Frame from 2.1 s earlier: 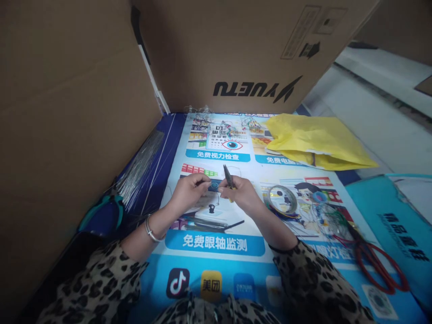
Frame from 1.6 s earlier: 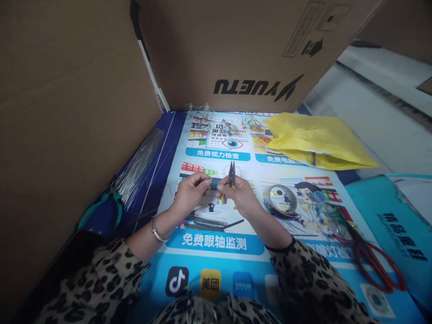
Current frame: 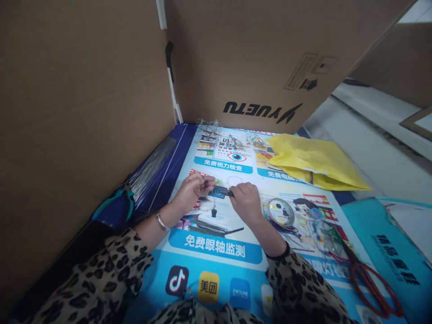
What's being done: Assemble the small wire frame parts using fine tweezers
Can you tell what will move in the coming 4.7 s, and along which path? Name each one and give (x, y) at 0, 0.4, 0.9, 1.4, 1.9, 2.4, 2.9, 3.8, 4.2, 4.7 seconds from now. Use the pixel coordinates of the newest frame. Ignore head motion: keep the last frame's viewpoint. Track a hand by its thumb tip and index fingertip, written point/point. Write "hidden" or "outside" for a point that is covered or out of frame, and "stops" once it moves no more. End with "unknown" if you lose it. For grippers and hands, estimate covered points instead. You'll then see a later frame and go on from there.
small yellow-handled needle-nose pliers: (229, 193) (228, 193) (226, 193) (226, 193) (227, 194) (225, 200) (227, 196) (222, 198) stops
small thin silver wire frame piece: (215, 184) (215, 186) (216, 187) (216, 187) (216, 186) (214, 188) (210, 184) (214, 193) (214, 193) (215, 188)
left hand: (207, 179)/(203, 183) (207, 180)/(204, 182) (207, 181)/(206, 184) (208, 182)/(208, 183) (209, 181)/(208, 183) (212, 184)/(211, 188) (207, 178)/(207, 182) (215, 189)/(213, 193) (215, 189)/(212, 194) (215, 185)/(212, 190)
right hand: (232, 193)/(231, 192) (232, 193)/(228, 189) (231, 195)/(225, 190) (230, 194)/(226, 190) (229, 195)/(227, 192) (225, 201)/(226, 201) (226, 197)/(226, 196) (223, 199)/(222, 196) stops

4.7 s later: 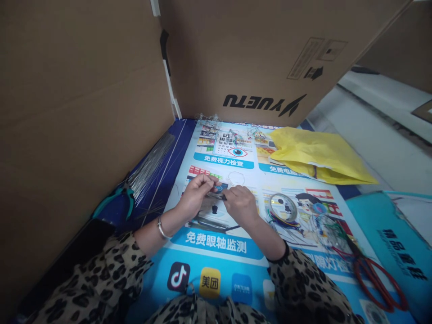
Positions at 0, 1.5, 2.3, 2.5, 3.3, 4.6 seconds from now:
small yellow-handled needle-nose pliers: (224, 196) (233, 189) (227, 192) (227, 192) (229, 193) (235, 191)
small thin silver wire frame piece: (215, 184) (204, 174) (209, 182) (210, 184) (212, 186) (217, 191)
left hand: (215, 182)/(212, 186) (202, 176)/(203, 178) (208, 185)/(206, 190) (209, 185)/(206, 190) (211, 187)/(210, 190) (213, 196)/(214, 199)

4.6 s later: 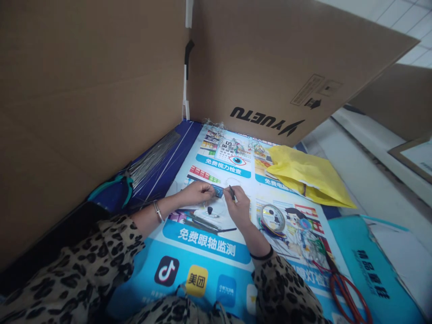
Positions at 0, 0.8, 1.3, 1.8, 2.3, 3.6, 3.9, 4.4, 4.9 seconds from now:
small yellow-handled needle-nose pliers: (233, 194) (231, 192) (227, 195) (226, 195) stops
left hand: (211, 196)/(212, 200) (210, 189)/(210, 191) (209, 191)/(212, 194) (209, 192)/(212, 195) stops

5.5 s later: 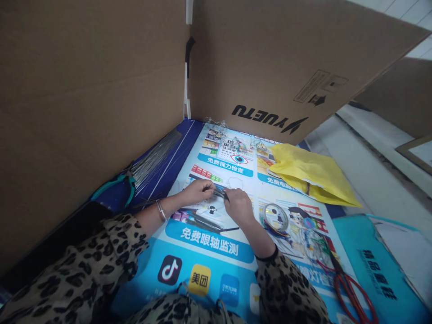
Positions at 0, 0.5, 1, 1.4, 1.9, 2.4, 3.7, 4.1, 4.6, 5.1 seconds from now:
small thin silver wire frame piece: (215, 190) (215, 190) (215, 189) (215, 189) (213, 185) (212, 182) (213, 183) (216, 189) (214, 183) (209, 176)
left hand: (210, 192)/(212, 195) (211, 192)/(212, 195) (210, 193)/(212, 195) (211, 192)/(212, 194) (213, 187)/(212, 190) (213, 184)/(211, 187) (214, 183)/(212, 186) (217, 189)/(215, 193) (215, 182)/(214, 186) (208, 174)/(208, 177)
right hand: (227, 199)/(224, 190) (227, 197)/(225, 190) (227, 198)/(224, 190) (227, 198)/(224, 192) (228, 196)/(225, 192) (228, 196)/(225, 192) (224, 201)/(219, 196) (223, 204)/(215, 198) (224, 200)/(220, 193) (227, 195)/(226, 190)

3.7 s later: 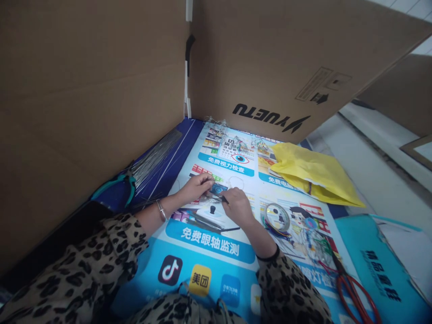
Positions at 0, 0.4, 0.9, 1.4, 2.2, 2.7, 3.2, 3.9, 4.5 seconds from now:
small yellow-handled needle-nose pliers: (225, 199) (222, 204) (225, 198) (230, 195) (233, 196) (237, 193) (231, 197) (223, 203) (226, 201)
left hand: (214, 182)/(212, 186) (217, 189)/(215, 192) (215, 182)/(214, 185) (209, 173)/(208, 177) (219, 187)/(216, 195) (217, 183)/(214, 188) (214, 179)/(212, 186) (215, 181)/(212, 191) (217, 186)/(217, 190)
right hand: (224, 200)/(220, 196) (224, 204)/(216, 198) (225, 200)/(221, 193) (228, 195)/(226, 190) (226, 193)/(224, 193) (232, 192)/(231, 181) (227, 196)/(223, 186) (227, 199)/(217, 192) (226, 198)/(221, 195)

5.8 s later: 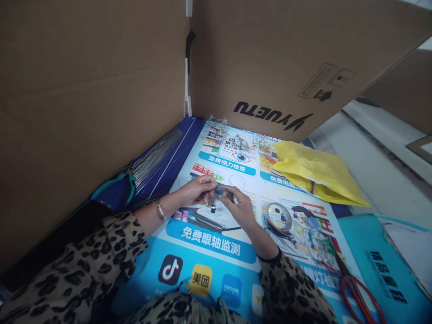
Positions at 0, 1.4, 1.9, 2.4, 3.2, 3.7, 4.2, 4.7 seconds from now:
left hand: (218, 184)/(215, 190) (219, 189)/(217, 195) (221, 189)/(218, 195) (222, 190)/(219, 195) (220, 189)/(218, 190) (224, 199)/(217, 198) (221, 200)/(216, 200) (220, 197)/(216, 199)
right hand: (222, 198)/(221, 188) (225, 194)/(224, 195) (225, 193)/(227, 196) (227, 194)/(227, 195) (224, 194)/(224, 195) stops

